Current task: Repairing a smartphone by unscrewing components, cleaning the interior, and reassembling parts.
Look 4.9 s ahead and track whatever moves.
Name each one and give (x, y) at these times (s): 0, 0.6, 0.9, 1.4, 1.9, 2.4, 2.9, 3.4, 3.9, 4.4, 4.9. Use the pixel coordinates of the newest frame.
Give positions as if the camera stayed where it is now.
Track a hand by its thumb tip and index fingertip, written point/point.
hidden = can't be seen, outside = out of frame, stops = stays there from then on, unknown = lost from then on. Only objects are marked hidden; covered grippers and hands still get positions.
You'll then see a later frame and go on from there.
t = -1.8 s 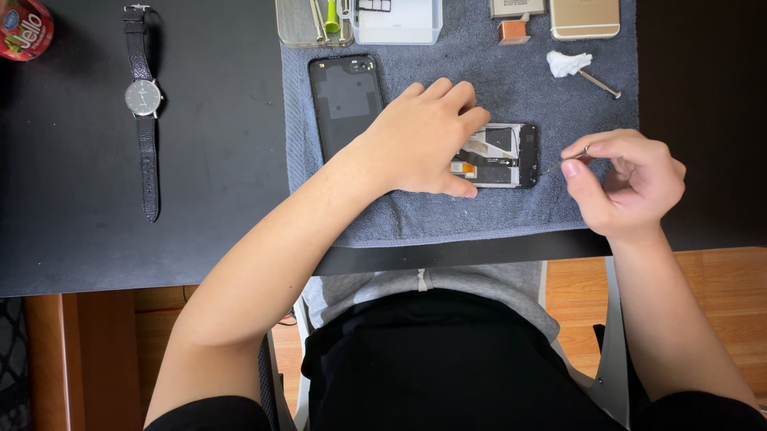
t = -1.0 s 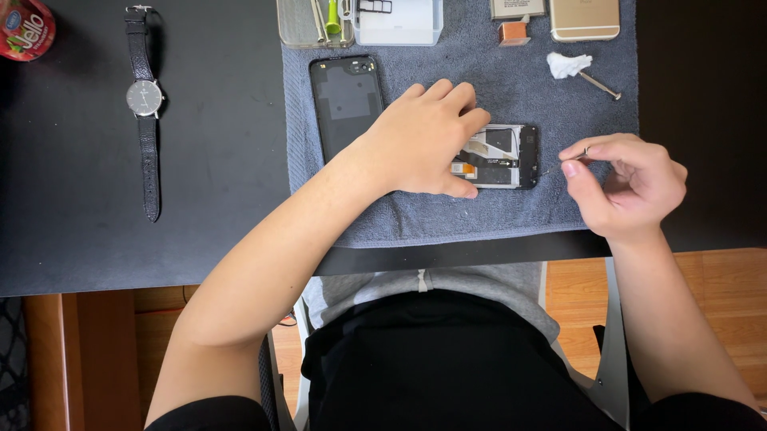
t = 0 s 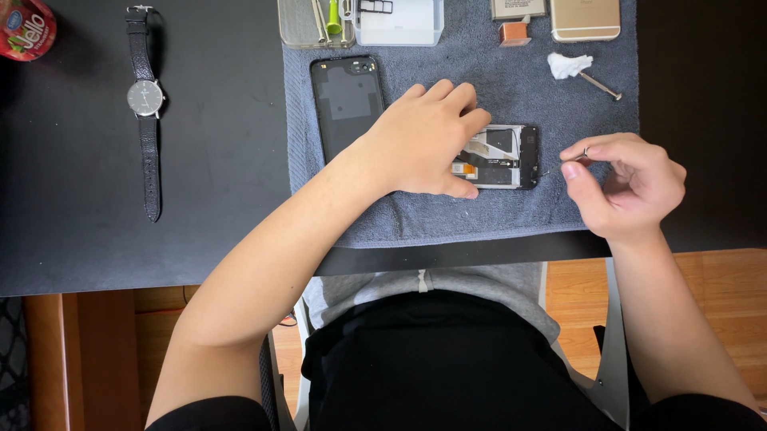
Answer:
small silver precision screwdriver: (570, 160) (570, 160) (570, 158) (570, 156) (587, 149) (585, 151) (581, 152) (581, 152) (587, 158) (562, 147) (557, 162)
left hand: (472, 197)/(475, 127) (472, 197)/(474, 126) (471, 197)/(475, 126) (472, 197)/(475, 127) (479, 195)/(475, 119) (440, 93)/(408, 35) (446, 104)/(414, 41) (455, 108)/(418, 36) (487, 195)/(484, 104) (473, 198)/(473, 134) (470, 192)/(505, 168)
right hand: (570, 157)/(593, 155) (569, 155)/(592, 155) (566, 155)/(592, 159) (566, 151)/(593, 152) (598, 129)/(641, 128) (594, 132)/(633, 129) (591, 133)/(628, 128) (589, 131)/(625, 130) (594, 133)/(622, 127) (556, 140)/(554, 129) (590, 96)/(596, 70)

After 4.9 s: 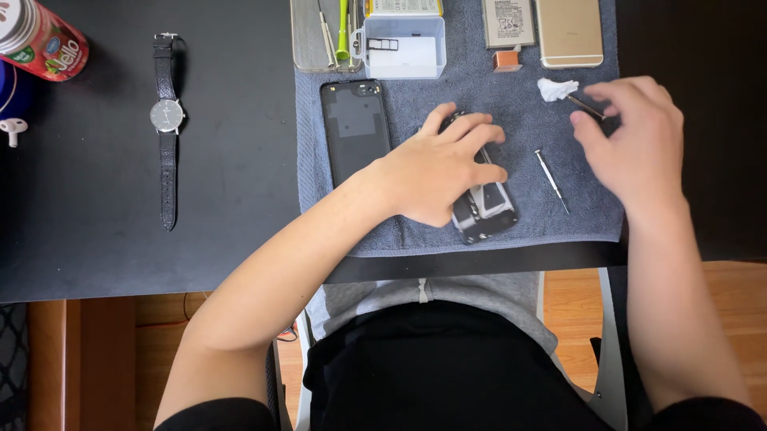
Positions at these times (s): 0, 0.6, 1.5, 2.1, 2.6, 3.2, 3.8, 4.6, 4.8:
opened smartphone with exposed internals: (477, 184) (468, 169) (475, 181) (470, 171) stops
metal tool with white tissue-wrapped tip: (573, 99) (563, 107) (514, 224) (544, 208) (554, 213) (543, 209) (526, 225) (523, 227) (529, 220)
left hand: (470, 204)/(502, 182) (422, 111)/(419, 102) (450, 211)/(496, 148) (528, 190)/(527, 179) (537, 192)/(532, 190) (525, 167)/(498, 173) (446, 210)/(485, 134) (434, 193)/(435, 117) (434, 190)/(435, 116)
right hand: (580, 117)/(585, 94) (562, 109)/(553, 98) (521, 221)/(505, 214) (543, 194)/(533, 191) (549, 205)/(542, 188) (525, 200)/(522, 195) (523, 216)/(522, 217) (522, 214)/(521, 216) (527, 207)/(524, 212)

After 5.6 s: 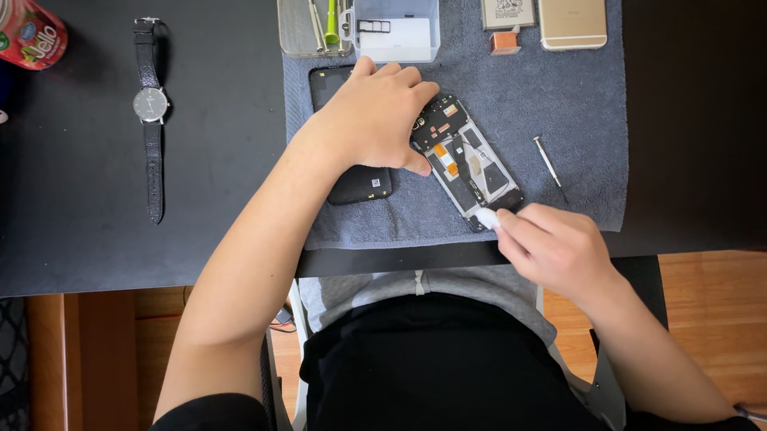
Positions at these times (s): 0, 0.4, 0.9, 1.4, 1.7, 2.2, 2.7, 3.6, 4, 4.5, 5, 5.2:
metal tool with white tissue-wrapped tip: (506, 229) (513, 225) (511, 225) (513, 221) (511, 223) (504, 230) (510, 229) (500, 177) (507, 172) (512, 160) (468, 188) (468, 188)
left hand: (426, 179)/(427, 101) (428, 179)/(423, 108) (428, 177)/(419, 110) (428, 178)/(420, 110) (428, 177)/(420, 109) (429, 176)/(419, 111) (430, 177)/(427, 103) (451, 150)/(443, 113) (450, 153)/(437, 118) (450, 152)/(433, 120) (441, 131)/(428, 120) (442, 130)/(430, 121)
right hand: (505, 215)/(502, 215) (510, 214)/(504, 215) (508, 215)/(502, 213) (511, 211)/(504, 210) (508, 214)/(503, 213) (501, 221)/(498, 220) (506, 220)/(504, 219) (490, 173)/(490, 178) (503, 167)/(498, 175) (508, 150)/(507, 163) (459, 177)/(467, 189) (456, 175)/(472, 190)

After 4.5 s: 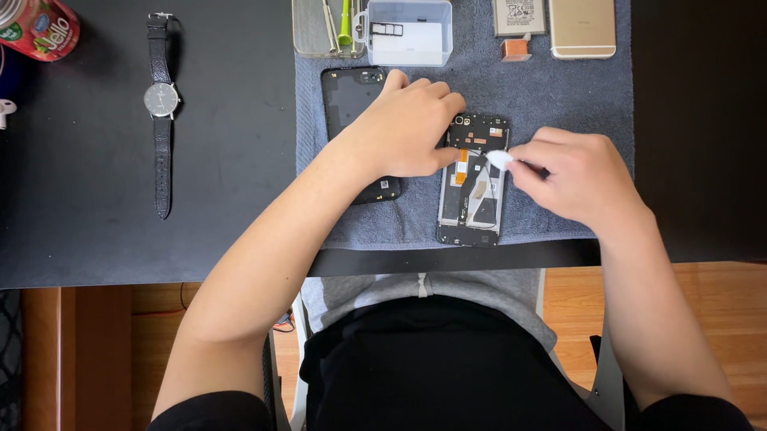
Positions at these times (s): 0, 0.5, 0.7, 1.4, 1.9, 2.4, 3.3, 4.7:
metal tool with white tissue-wrapped tip: (521, 166) (478, 193) (477, 192) (476, 194) (474, 207) (477, 209) (486, 134) (508, 136)
left hand: (459, 157)/(444, 124) (452, 135)/(439, 124) (453, 134)/(440, 125) (453, 134)/(442, 123) (453, 135)/(441, 123) (454, 134)/(441, 123) (455, 145)/(448, 122) (455, 144)/(449, 120)
right hand: (518, 156)/(516, 169) (468, 181)/(476, 193) (466, 179)/(481, 195) (468, 180)/(485, 196) (465, 194)/(480, 210) (468, 203)/(473, 213) (478, 126)/(477, 134) (500, 134)/(493, 142)

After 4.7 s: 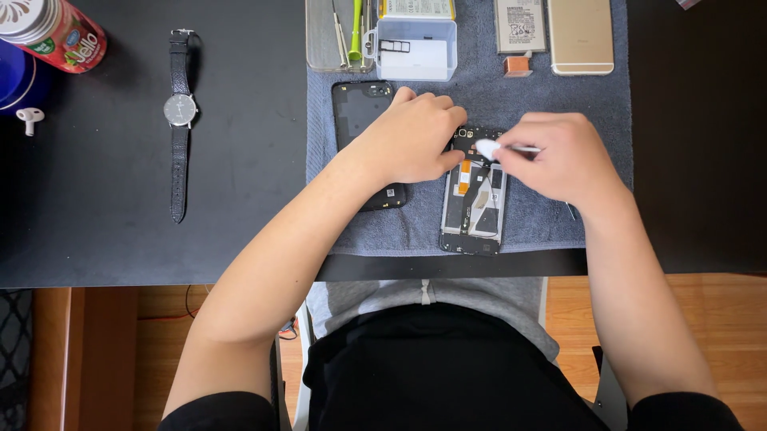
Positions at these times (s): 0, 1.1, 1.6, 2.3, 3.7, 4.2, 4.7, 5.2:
metal tool with white tissue-wrapped tip: (511, 148) (526, 141) (526, 142) (483, 145) stops
right hand: (503, 147)/(496, 154) (518, 141)/(518, 147) (520, 144)/(519, 151) (481, 132)/(488, 146) stops

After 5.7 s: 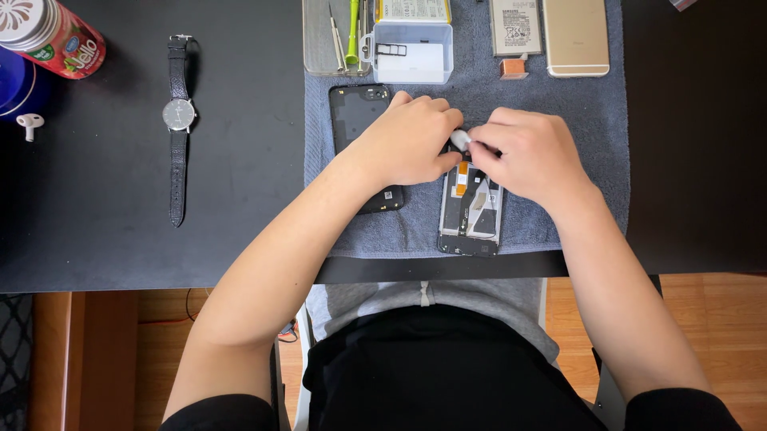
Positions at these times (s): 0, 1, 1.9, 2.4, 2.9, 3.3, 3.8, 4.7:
metal tool with white tissue-wrapped tip: (481, 147) (480, 147) (483, 143) (482, 143) (481, 146) (505, 137) (520, 148) (560, 122)
left hand: (455, 157)/(449, 136) (455, 157)/(450, 135) (455, 158)/(451, 136) (455, 158)/(450, 136) (454, 158)/(451, 134) (454, 160)/(450, 135) (461, 159)/(441, 137) (441, 103)/(419, 103)
right hand: (474, 135)/(477, 146) (476, 135)/(475, 145) (479, 133)/(477, 139) (478, 133)/(477, 141) (475, 135)/(474, 141) (497, 131)/(494, 136) (512, 143)/(503, 147) (589, 110)/(574, 89)

